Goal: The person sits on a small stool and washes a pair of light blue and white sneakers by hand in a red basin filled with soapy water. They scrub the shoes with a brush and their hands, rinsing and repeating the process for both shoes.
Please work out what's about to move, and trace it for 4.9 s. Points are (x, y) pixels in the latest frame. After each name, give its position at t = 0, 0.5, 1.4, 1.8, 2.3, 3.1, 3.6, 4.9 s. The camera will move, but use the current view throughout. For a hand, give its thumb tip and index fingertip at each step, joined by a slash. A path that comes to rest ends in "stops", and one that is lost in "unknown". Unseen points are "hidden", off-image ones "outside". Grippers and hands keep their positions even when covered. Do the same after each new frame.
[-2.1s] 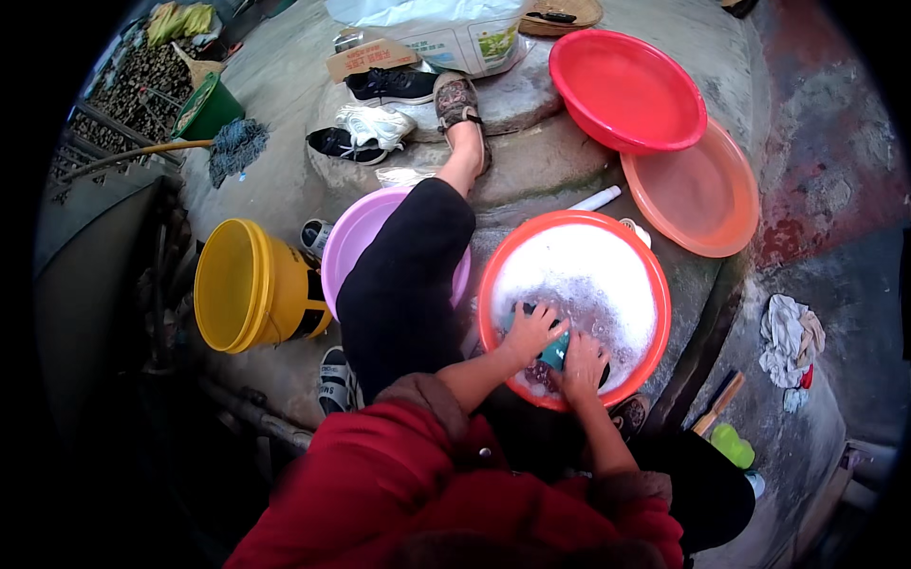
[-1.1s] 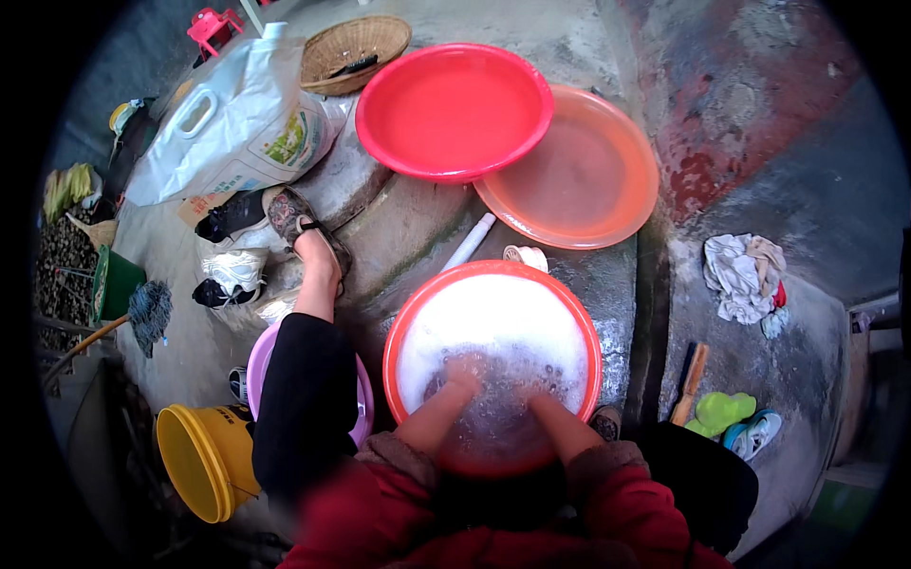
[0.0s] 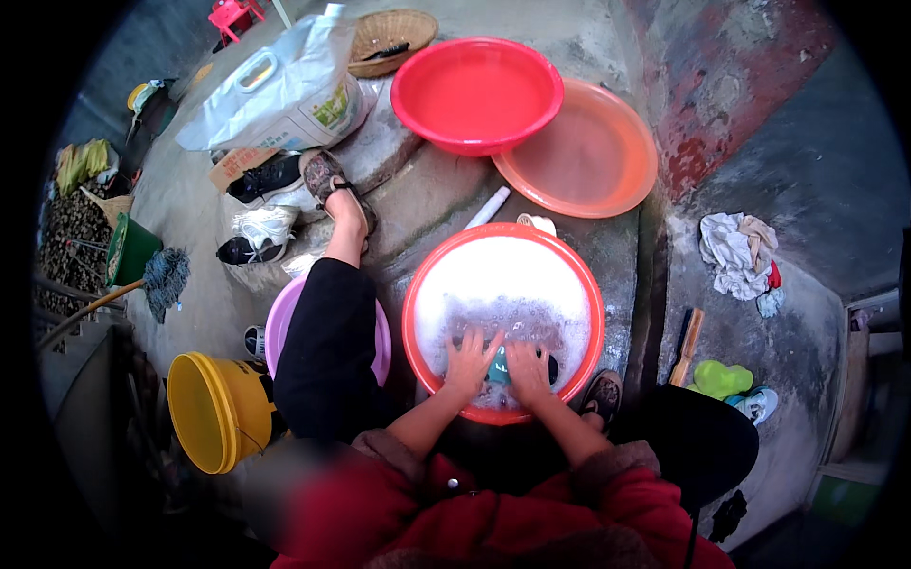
light blue and white sneaker: (500, 367) (505, 344) (517, 297) (519, 336) (509, 360) (506, 337) (504, 318) hidden
left hand: (482, 383)/(501, 331) (492, 375)/(493, 363) (512, 286)/(516, 259) (519, 331)/(520, 301) (495, 374)/(501, 328) (491, 355)/(487, 344) (491, 344)/(499, 277) (492, 359)/(488, 348)
right hand: (511, 378)/(507, 346) (519, 362)/(521, 355) (522, 315)/(521, 274) (527, 361)/(523, 319) (524, 379)/(521, 343) (524, 355)/(526, 342) (518, 338)/(514, 299) (514, 373)/(513, 365)

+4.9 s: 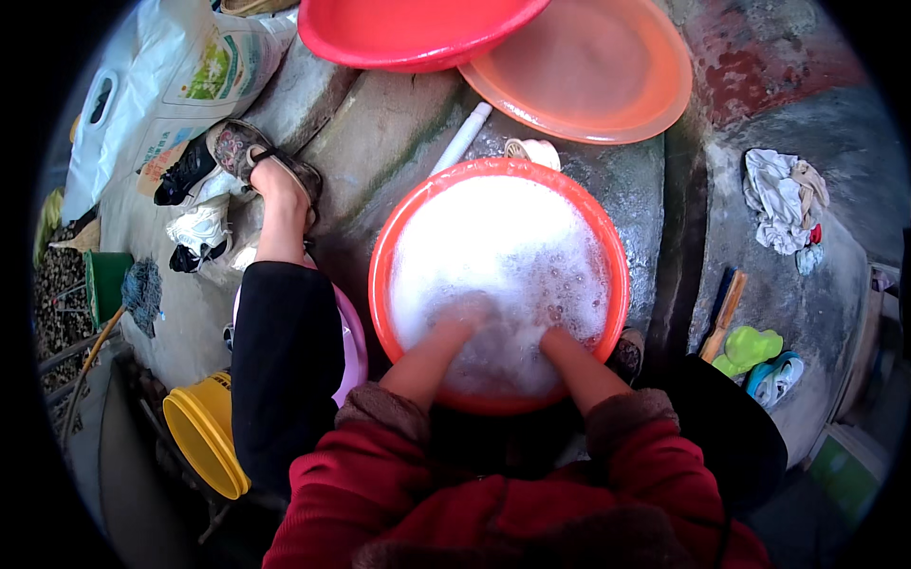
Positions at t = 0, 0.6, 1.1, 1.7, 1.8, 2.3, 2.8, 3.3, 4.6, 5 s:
light blue and white sneaker: hidden (516, 238) (491, 293) (573, 298) (575, 300) (563, 308) (551, 311) (503, 307) (512, 320) (512, 313)
left hand: (492, 318)/(488, 302) (474, 262)/(498, 261) (485, 291)/(518, 285) (514, 339)/(509, 286) (513, 340)/(512, 288) (535, 352)/(547, 313) (561, 364)/(567, 340) (502, 303)/(511, 296) (492, 350)/(496, 280) (485, 339)/(493, 298)
right hand: (521, 326)/(519, 314) (523, 300)/(574, 246) (500, 394)/(568, 314) (665, 309)/(618, 259) (671, 313)/(620, 258) (685, 325)/(625, 258) (684, 313)/(626, 259) (613, 317)/(559, 281) (535, 346)/(536, 301) (544, 329)/(531, 302)

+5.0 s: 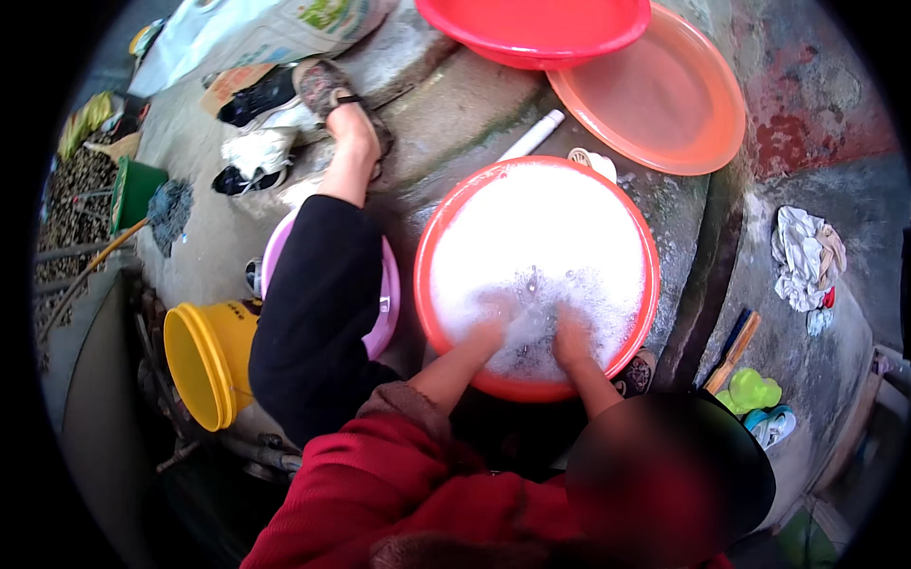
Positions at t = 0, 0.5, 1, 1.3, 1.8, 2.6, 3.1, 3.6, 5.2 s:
light blue and white sneaker: (541, 310) (544, 300) (548, 289) (530, 316) (531, 321) (538, 302) (545, 288) (536, 321) (529, 310)
left hand: (505, 334)/(521, 296) (503, 326)/(526, 289) (517, 304)/(544, 239) (500, 320)/(517, 269) (502, 319)/(519, 286) (514, 297)/(525, 251) (522, 291)/(540, 235) (519, 305)/(529, 275) (508, 325)/(540, 266)
right hand: (562, 336)/(555, 309) (555, 355)/(554, 324) (560, 323)/(578, 273) (538, 347)/(557, 298) (552, 341)/(551, 303) (565, 303)/(560, 275) (548, 318)/(565, 268) (546, 347)/(552, 306) (536, 337)/(556, 293)

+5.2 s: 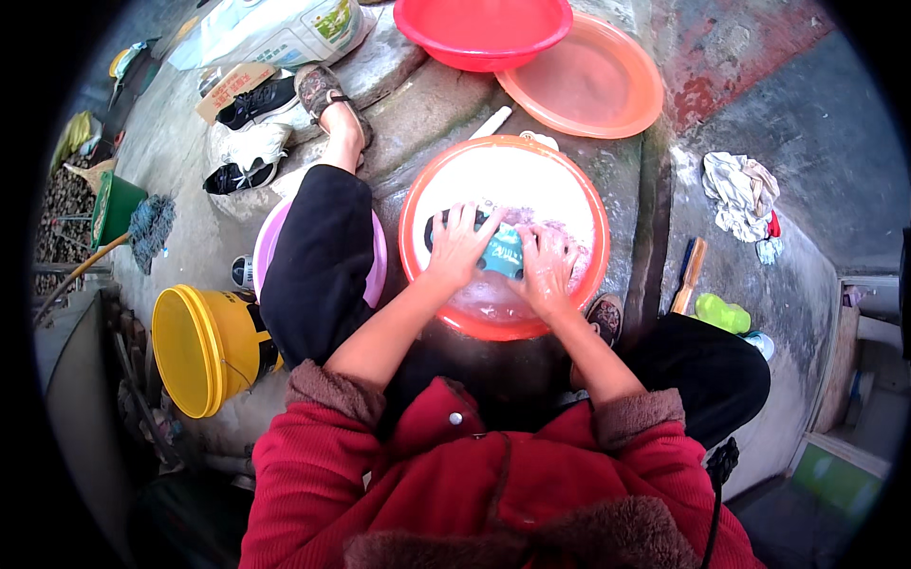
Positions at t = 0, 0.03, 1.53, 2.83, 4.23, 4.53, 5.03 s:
light blue and white sneaker: (501, 250) (500, 255) (506, 237) (570, 211) (528, 250) (535, 248) (552, 224)
left hand: (485, 271)/(505, 209) (484, 275)/(504, 214) (492, 248)/(468, 231) (517, 212)/(535, 206) (495, 216)/(505, 222) (518, 222)/(522, 231) (557, 256)/(553, 222)
right hand: (510, 276)/(522, 228) (508, 280)/(520, 232) (518, 253)/(536, 219) (596, 241)/(599, 215) (569, 243)/(586, 240) (596, 237)/(597, 240) (657, 232)/(626, 221)

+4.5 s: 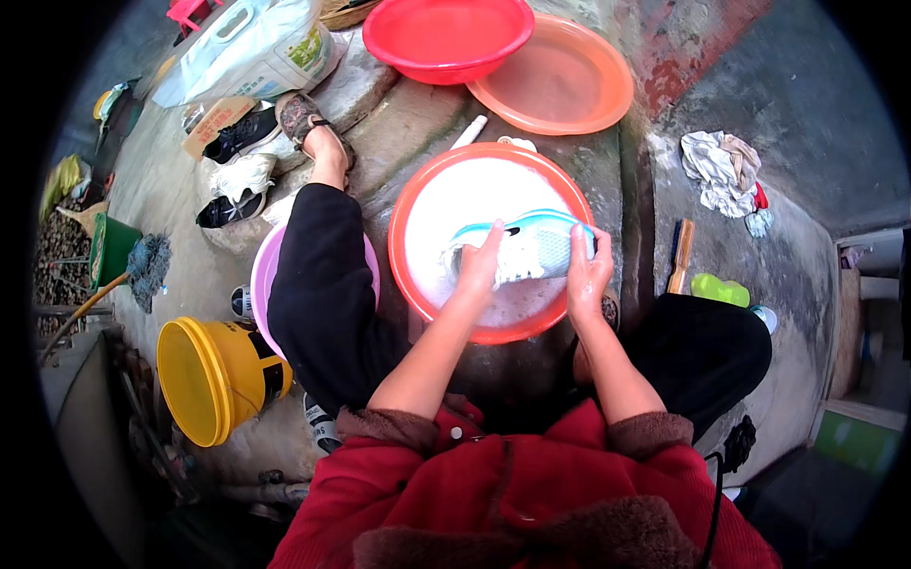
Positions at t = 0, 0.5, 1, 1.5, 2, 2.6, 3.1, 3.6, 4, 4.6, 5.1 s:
light blue and white sneaker: (521, 248) (533, 220) (532, 217) (524, 223) (533, 222) (514, 234) (535, 246) (526, 239) (560, 288) (585, 247) (592, 240)
left hand: (502, 224)/(508, 233) (541, 250)/(534, 218) (548, 251)/(538, 220) (554, 260)/(545, 230) (509, 210)/(533, 204) (503, 211)/(504, 208) (501, 201)/(520, 203) (500, 201)/(514, 215) (572, 262)/(560, 272) (447, 229)/(449, 225) (528, 231)/(529, 227)
right hand: (579, 229)/(581, 233) (638, 216)/(607, 209) (582, 211)/(634, 205) (641, 224)/(618, 211) (636, 222)/(612, 221) (572, 222)/(553, 234) (545, 248)/(538, 219) (515, 280)/(542, 214) (549, 265)/(527, 260) (605, 239)/(583, 236) (609, 236)/(592, 232)

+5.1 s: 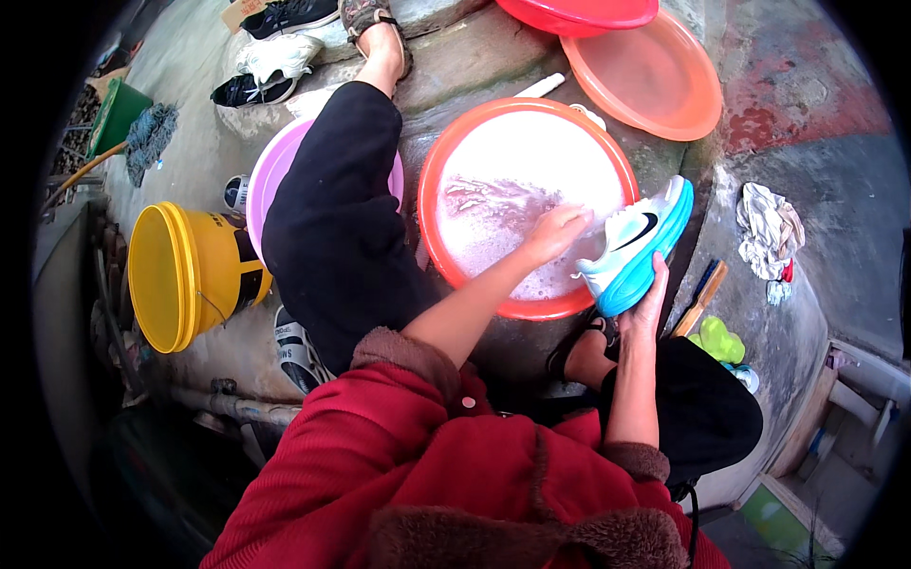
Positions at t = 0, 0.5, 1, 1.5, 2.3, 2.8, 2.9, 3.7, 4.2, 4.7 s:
light blue and white sneaker: (638, 248) (633, 238) (626, 233) (612, 217) (525, 247) (523, 240) (523, 239) (520, 224) (506, 255) hidden
left hand: (574, 210)/(574, 206) (549, 223)/(548, 218) (533, 224)/(529, 206) (517, 205)/(512, 198) (505, 239)/(514, 213) (495, 247)/(483, 237) (495, 238)/(488, 229) (490, 246)/(517, 184) (486, 247)/(498, 222) (479, 268)/(482, 247)
right hand: (660, 252)/(638, 238) (651, 247)/(635, 232) (643, 243)/(631, 225) (609, 234)/(644, 216) (535, 273)/(551, 238) (533, 247)/(536, 233) (536, 249)/(539, 233) (526, 252)/(550, 211) (526, 263)/(533, 239) (512, 276)/(519, 261)

